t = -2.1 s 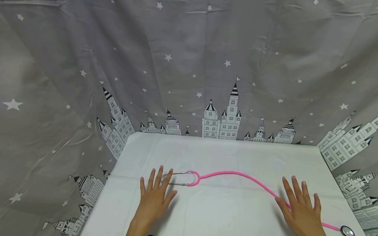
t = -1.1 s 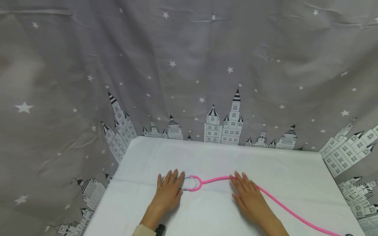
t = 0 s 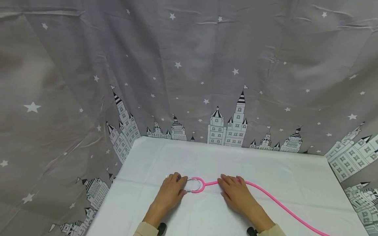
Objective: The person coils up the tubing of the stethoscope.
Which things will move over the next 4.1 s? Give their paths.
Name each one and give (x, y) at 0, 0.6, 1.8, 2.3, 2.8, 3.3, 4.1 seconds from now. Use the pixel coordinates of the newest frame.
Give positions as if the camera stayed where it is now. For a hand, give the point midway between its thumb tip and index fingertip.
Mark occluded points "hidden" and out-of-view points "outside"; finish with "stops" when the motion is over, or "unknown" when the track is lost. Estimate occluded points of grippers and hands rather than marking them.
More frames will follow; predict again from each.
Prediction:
pink stethoscope: (217, 182) (223, 182) (232, 182) (234, 180) (230, 176) (224, 176) (221, 190)
left hand: (180, 184) (180, 186) (186, 191) (188, 191) (191, 193) (195, 197) (206, 201)
right hand: (212, 186) (220, 184) (237, 185) (241, 185) (236, 178) (226, 176) (216, 180)

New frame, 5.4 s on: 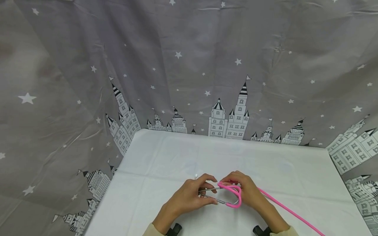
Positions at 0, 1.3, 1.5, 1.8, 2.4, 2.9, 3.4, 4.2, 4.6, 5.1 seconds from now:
pink stethoscope: (227, 187) (227, 189) (226, 191) (227, 192) (227, 192) (227, 188) (223, 184) (216, 186) stops
left hand: (211, 192) (211, 194) (210, 195) (211, 197) (210, 197) (210, 193) (205, 186) (201, 181) stops
right hand: (215, 183) (216, 185) (220, 182) (228, 178) (242, 176) (240, 180) (236, 194) (232, 213) (225, 218) (224, 217)

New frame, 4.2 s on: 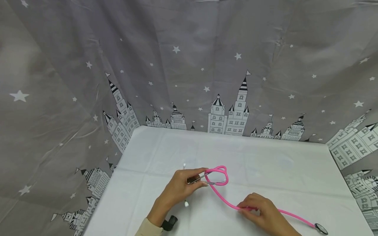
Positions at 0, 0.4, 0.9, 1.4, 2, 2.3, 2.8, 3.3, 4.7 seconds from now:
pink stethoscope: (216, 183) (216, 183) (216, 183) (218, 187) (222, 188) (223, 189) (226, 194) (228, 197) (231, 195)
left hand: (201, 178) (200, 178) (201, 179) (203, 181) (209, 189) (210, 192) (214, 198) (217, 201) (219, 199)
right hand: (231, 210) (225, 215) (224, 214) (226, 200) (223, 184) (223, 176) (219, 166) (217, 168) (217, 179)

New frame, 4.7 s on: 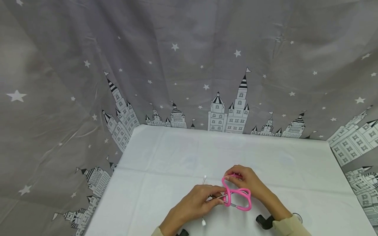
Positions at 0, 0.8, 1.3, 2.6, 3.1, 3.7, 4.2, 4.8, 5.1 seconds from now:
pink stethoscope: (231, 193) (231, 191) (230, 191) (230, 193) (225, 186) (219, 173) (216, 168) (215, 170) (214, 171)
left hand: (219, 197) (221, 193) (219, 194) (220, 197) (214, 190) (205, 177) (202, 171) (200, 168) (199, 167)
right hand: (217, 177) (219, 179) (222, 176) (241, 167) (245, 169) (245, 180) (242, 190) (236, 208) (232, 215)

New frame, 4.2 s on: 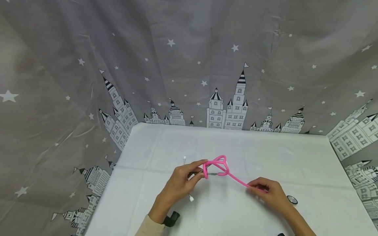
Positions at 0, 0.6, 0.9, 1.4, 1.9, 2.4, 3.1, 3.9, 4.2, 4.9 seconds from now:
pink stethoscope: (214, 165) (214, 167) (213, 169) (213, 170) (214, 171) (215, 175) (218, 178) (225, 185) (227, 188) (228, 188)
left hand: (200, 169) (199, 166) (198, 165) (199, 166) (201, 166) (205, 169) (210, 179) (218, 190) stops
right hand: (241, 187) (235, 204) (231, 212) (225, 217) (218, 215) (211, 200) (213, 171) (218, 159) (218, 159) (220, 168)

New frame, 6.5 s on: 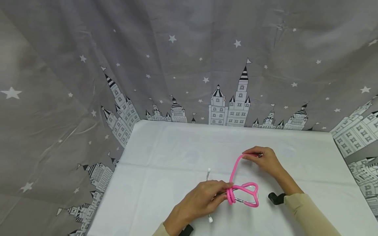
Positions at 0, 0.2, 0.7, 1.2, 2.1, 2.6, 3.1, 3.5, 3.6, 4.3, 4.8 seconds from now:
pink stethoscope: (233, 189) (233, 190) (230, 188) (224, 179) (210, 166) (211, 169) (220, 176) (225, 181) (226, 182) (235, 193) (239, 198)
left hand: (224, 192) (224, 193) (221, 189) (214, 180) (199, 165) (200, 168) (209, 175) (214, 180) (216, 180) (224, 195) (228, 199)
right hand: (235, 155) (238, 155) (244, 161) (244, 172) (238, 206) (237, 212) (238, 202) (232, 191) (227, 190) (223, 170) (227, 165)

